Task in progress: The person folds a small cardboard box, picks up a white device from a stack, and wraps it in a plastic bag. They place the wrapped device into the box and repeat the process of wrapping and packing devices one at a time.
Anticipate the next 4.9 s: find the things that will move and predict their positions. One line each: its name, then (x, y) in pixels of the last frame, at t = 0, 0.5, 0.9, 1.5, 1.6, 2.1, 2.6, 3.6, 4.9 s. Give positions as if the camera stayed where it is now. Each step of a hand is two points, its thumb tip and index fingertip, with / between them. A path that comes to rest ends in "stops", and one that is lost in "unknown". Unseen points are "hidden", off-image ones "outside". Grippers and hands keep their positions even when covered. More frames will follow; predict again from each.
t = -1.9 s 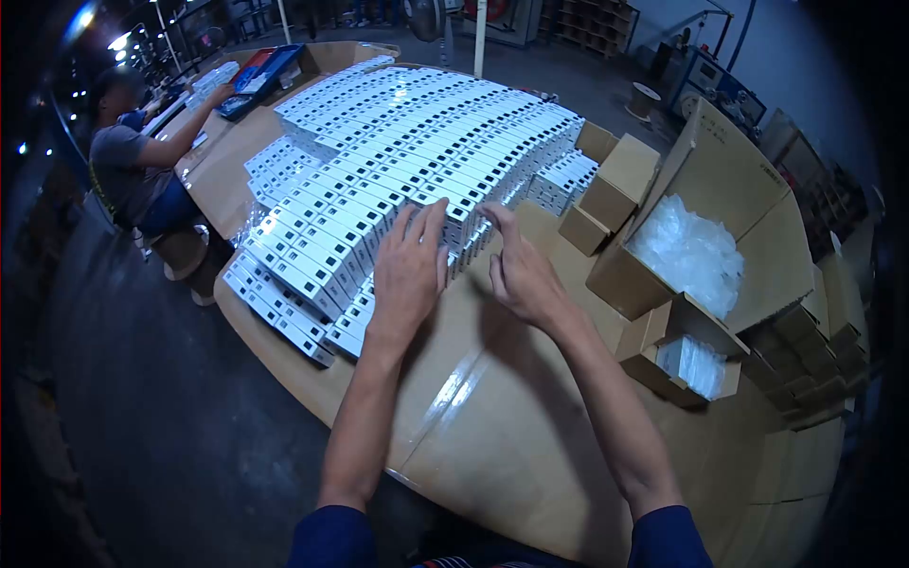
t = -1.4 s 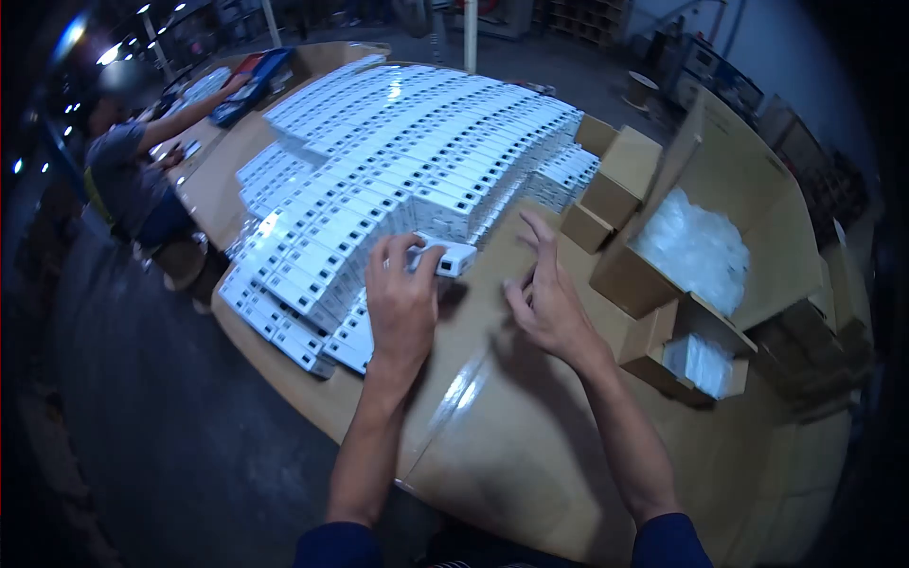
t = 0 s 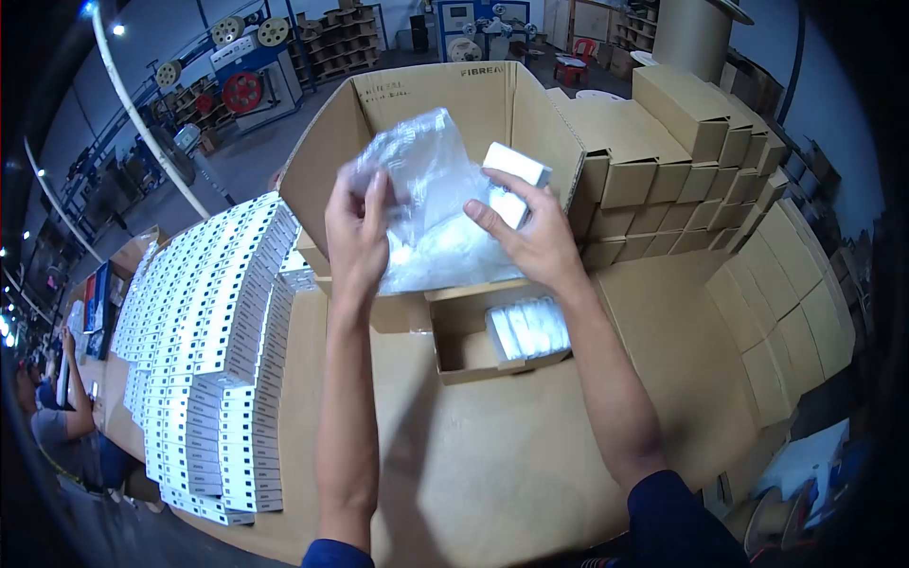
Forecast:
white plastic device: (513, 180) (517, 422) (539, 450) (545, 448) (543, 449) (538, 460) (540, 452) (485, 468) (488, 470)
clear plastic bag: (418, 173) (471, 464) (499, 493) (515, 488) (514, 485) (503, 483) (489, 464) (497, 485) (485, 471)
left hand: (384, 173)/(388, 169) (426, 423)/(434, 422) (485, 479)/(480, 460) (498, 473)/(490, 471) (502, 475)/(499, 465) (462, 435)/(439, 406) (514, 491)/(484, 446) (509, 489)/(484, 452) (436, 461)/(441, 421)
right hand: (465, 213)/(491, 180) (504, 452)/(504, 446) (517, 481)/(523, 470) (525, 478)/(533, 468) (525, 479)/(532, 469) (524, 488)/(530, 481) (525, 481)/(530, 469) (506, 459)/(491, 450) (514, 459)/(519, 452)

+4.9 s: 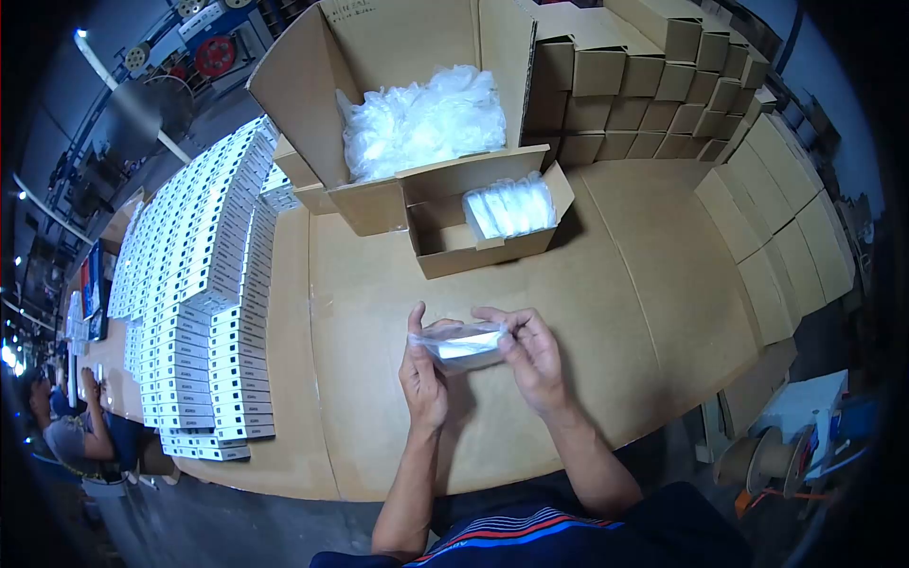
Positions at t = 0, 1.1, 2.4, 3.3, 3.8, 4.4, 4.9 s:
white plastic device: (467, 348) (470, 366) (447, 224) (446, 224) (343, 255) hidden hidden
clear plastic bag: (463, 345) (467, 362) (441, 219) (444, 222) (341, 252) hidden hidden
white plastic device: hidden hidden hidden hidden (188, 307) (203, 314) (284, 272)
left hand: (414, 345)/(419, 307) (434, 345)/(455, 347) (437, 316)/(416, 272) (404, 317)/(369, 272) (206, 319)/(172, 296) (210, 329)/(195, 311) (298, 322)/(283, 300)
right hand: (497, 338)/(501, 331) (483, 381)/(469, 361) (483, 244)/(486, 221) (468, 237)/(477, 229) (241, 295)/(219, 278) (237, 291)/(206, 273) (292, 275)/(278, 250)

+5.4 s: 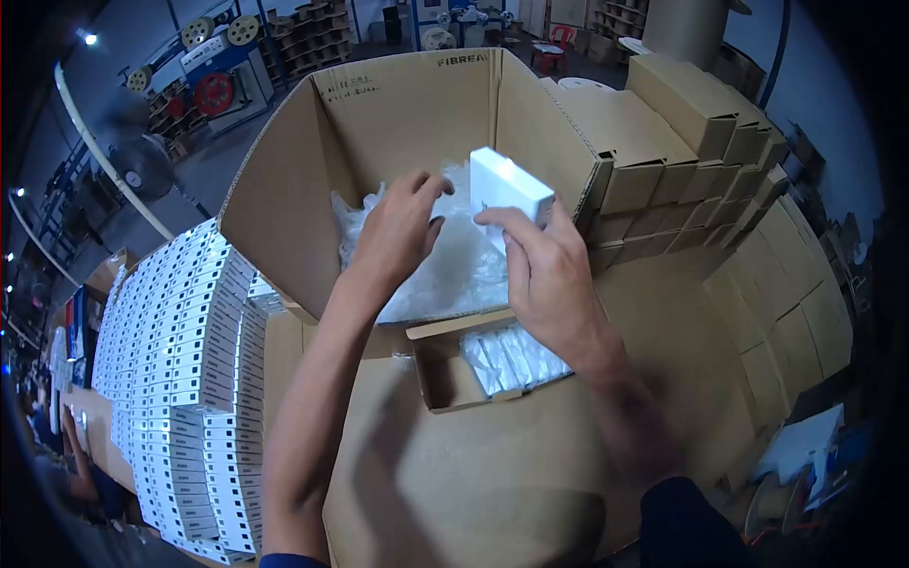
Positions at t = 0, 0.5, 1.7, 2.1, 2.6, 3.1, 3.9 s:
white plastic device: (507, 196) (486, 144) (482, 123) (499, 238) (491, 483) (527, 478) (539, 481)
clear plastic bag: hidden (407, 170) (425, 150) (454, 327) (445, 500) (483, 516) (479, 495)
left hand: (438, 222)/(446, 190) (376, 145)/(376, 140) (374, 147)/(348, 161) (415, 309)/(420, 301) (393, 492)/(423, 489) (468, 537)/(447, 542) (501, 528)/(470, 486)
right hand: (514, 239)/(488, 213) (460, 191)/(466, 143) (465, 131)/(467, 139) (488, 276)/(484, 289) (482, 523)/(489, 504) (509, 511)/(517, 497) (517, 513)/(525, 497)

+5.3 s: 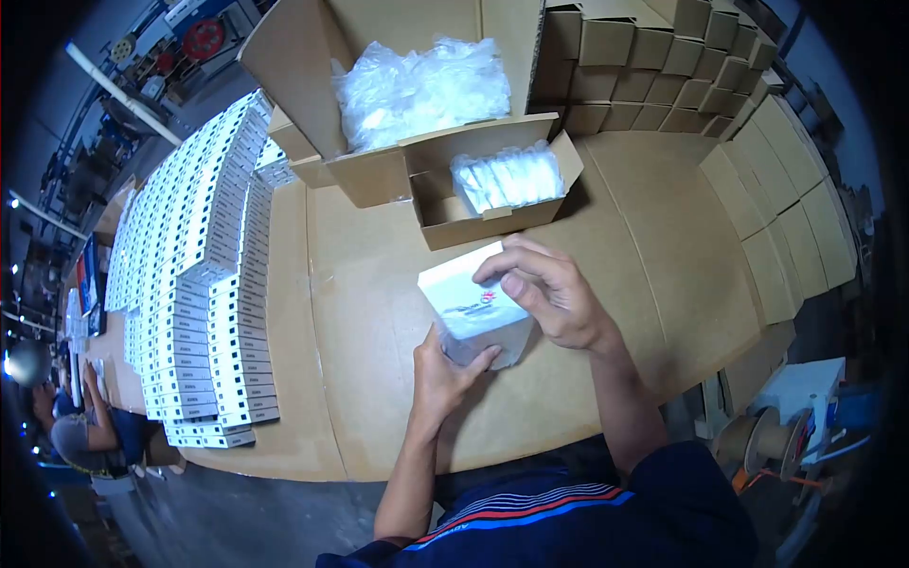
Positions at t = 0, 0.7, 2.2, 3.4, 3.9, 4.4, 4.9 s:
white plastic device: (473, 294) (471, 316) (469, 336) (463, 353) (462, 222) (442, 190) (449, 199)
clear plastic bag: (486, 334) (474, 330) (465, 331) (463, 354) (458, 218) (439, 188) (446, 197)
left hand: (494, 349)/(469, 320) (428, 328)/(443, 304) (431, 317)/(455, 319) (467, 363)/(461, 342) (432, 296)/(402, 247) (448, 276)/(418, 225) (404, 310)/(363, 257)
right hand: (500, 284)/(484, 278) (515, 303)/(511, 294) (495, 335)/(476, 323) (490, 365)/(474, 343) (493, 242)/(500, 217) (457, 202)/(465, 196) (468, 206)/(476, 201)

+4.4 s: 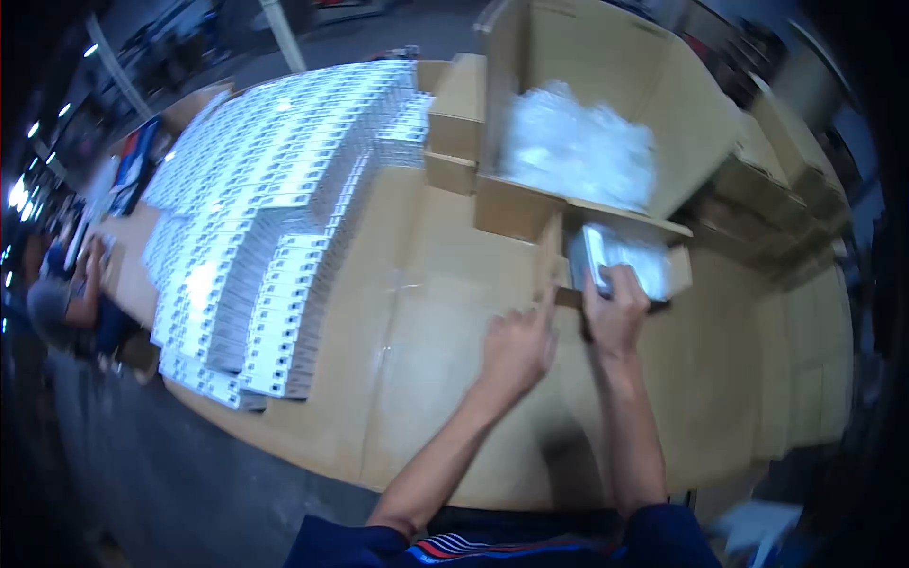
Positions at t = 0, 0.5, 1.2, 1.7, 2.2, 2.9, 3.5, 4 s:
white plastic device: (592, 261) (584, 268) (543, 257) hidden hidden hidden hidden hidden
clear plastic bag: (591, 258) (582, 265) (542, 253) hidden hidden hidden hidden hidden
white plastic device: hidden hidden (271, 207) (284, 239) (461, 240) (648, 96) (669, 169) (634, 360)
clear plastic bag: hidden hidden hidden hidden hidden (578, 95) (624, 170) (600, 369)
left hand: (551, 334)/(551, 279) (515, 355)/(497, 290) (305, 248)/(274, 207) (288, 266)/(280, 238) (449, 300)/(455, 270) (572, 70)/(567, 64) (648, 163)/(626, 112) (609, 335)/(598, 327)
right hand: (593, 274)/(603, 273) (596, 280)/(600, 277) (339, 212)/(305, 187) (345, 218)/(307, 184) (479, 250)/(463, 218) (631, 111)/(641, 93) (661, 191)/(662, 188) (616, 384)/(621, 368)

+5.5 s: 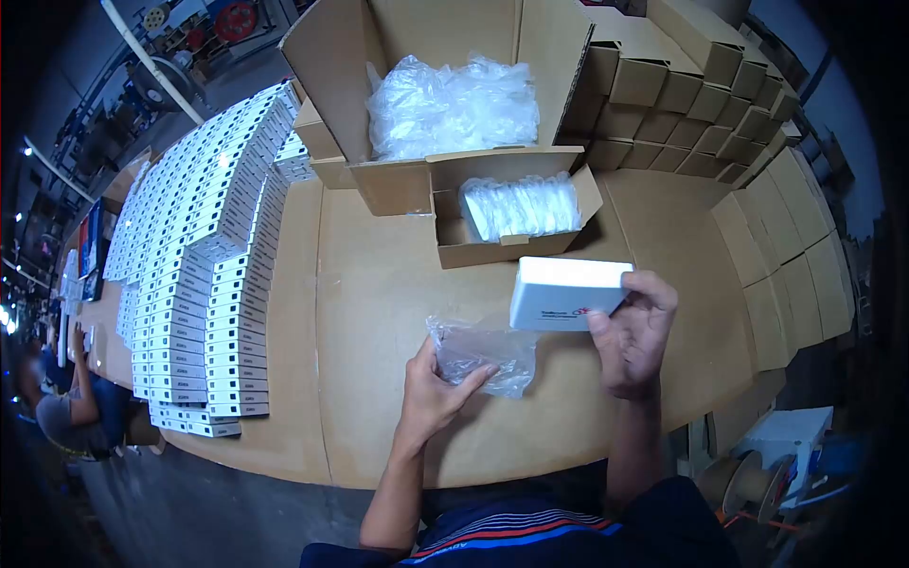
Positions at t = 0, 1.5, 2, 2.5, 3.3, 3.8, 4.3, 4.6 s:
white plastic device: (568, 294) (485, 321) (493, 351) (500, 347) (489, 350) (484, 356) (500, 370) (490, 369)
clear plastic bag: (483, 356) (486, 354) (492, 344) (498, 342) (488, 343) (483, 350) (503, 364) (490, 368)
left hand: (492, 367)/(473, 339) (443, 337)/(458, 319) (449, 347)/(452, 301) (464, 333)/(484, 333) (453, 327)/(467, 327) (450, 324)/(437, 299) (486, 385)/(485, 359) (477, 382)/(477, 358)
right hand: (593, 317)/(624, 279) (526, 327)/(525, 323) (531, 331)/(531, 323) (526, 330)/(525, 326) (504, 340)/(503, 323) (498, 372)/(495, 341) (518, 385)/(508, 360) (511, 380)/(503, 358)

